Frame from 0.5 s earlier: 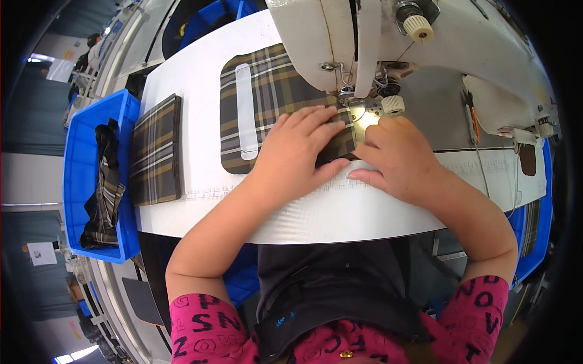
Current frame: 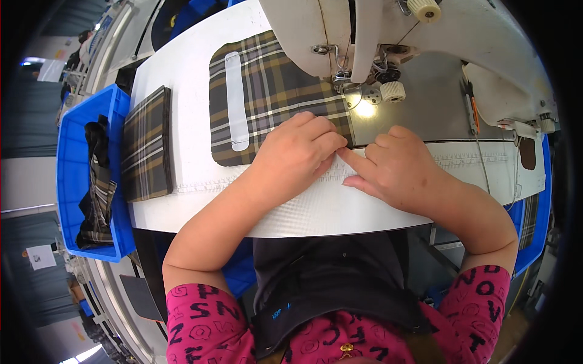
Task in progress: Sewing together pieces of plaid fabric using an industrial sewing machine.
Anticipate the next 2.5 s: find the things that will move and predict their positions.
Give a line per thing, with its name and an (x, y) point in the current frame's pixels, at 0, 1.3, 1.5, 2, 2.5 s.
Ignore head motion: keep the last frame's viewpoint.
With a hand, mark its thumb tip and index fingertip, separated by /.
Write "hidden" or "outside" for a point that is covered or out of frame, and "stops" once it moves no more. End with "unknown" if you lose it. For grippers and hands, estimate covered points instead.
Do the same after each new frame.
plaid fabric piece with white strip: (278, 96) (269, 64) (269, 58) (267, 57) (262, 62)
left hand: (326, 154)/(340, 144) (313, 117)/(329, 104) (308, 110)/(328, 94) (309, 107)/(332, 88) (311, 96)/(319, 80)
right hand: (353, 185)/(350, 155) (367, 129)/(350, 112) (366, 129)/(351, 112) (369, 125)/(353, 113) (370, 121)/(357, 108)

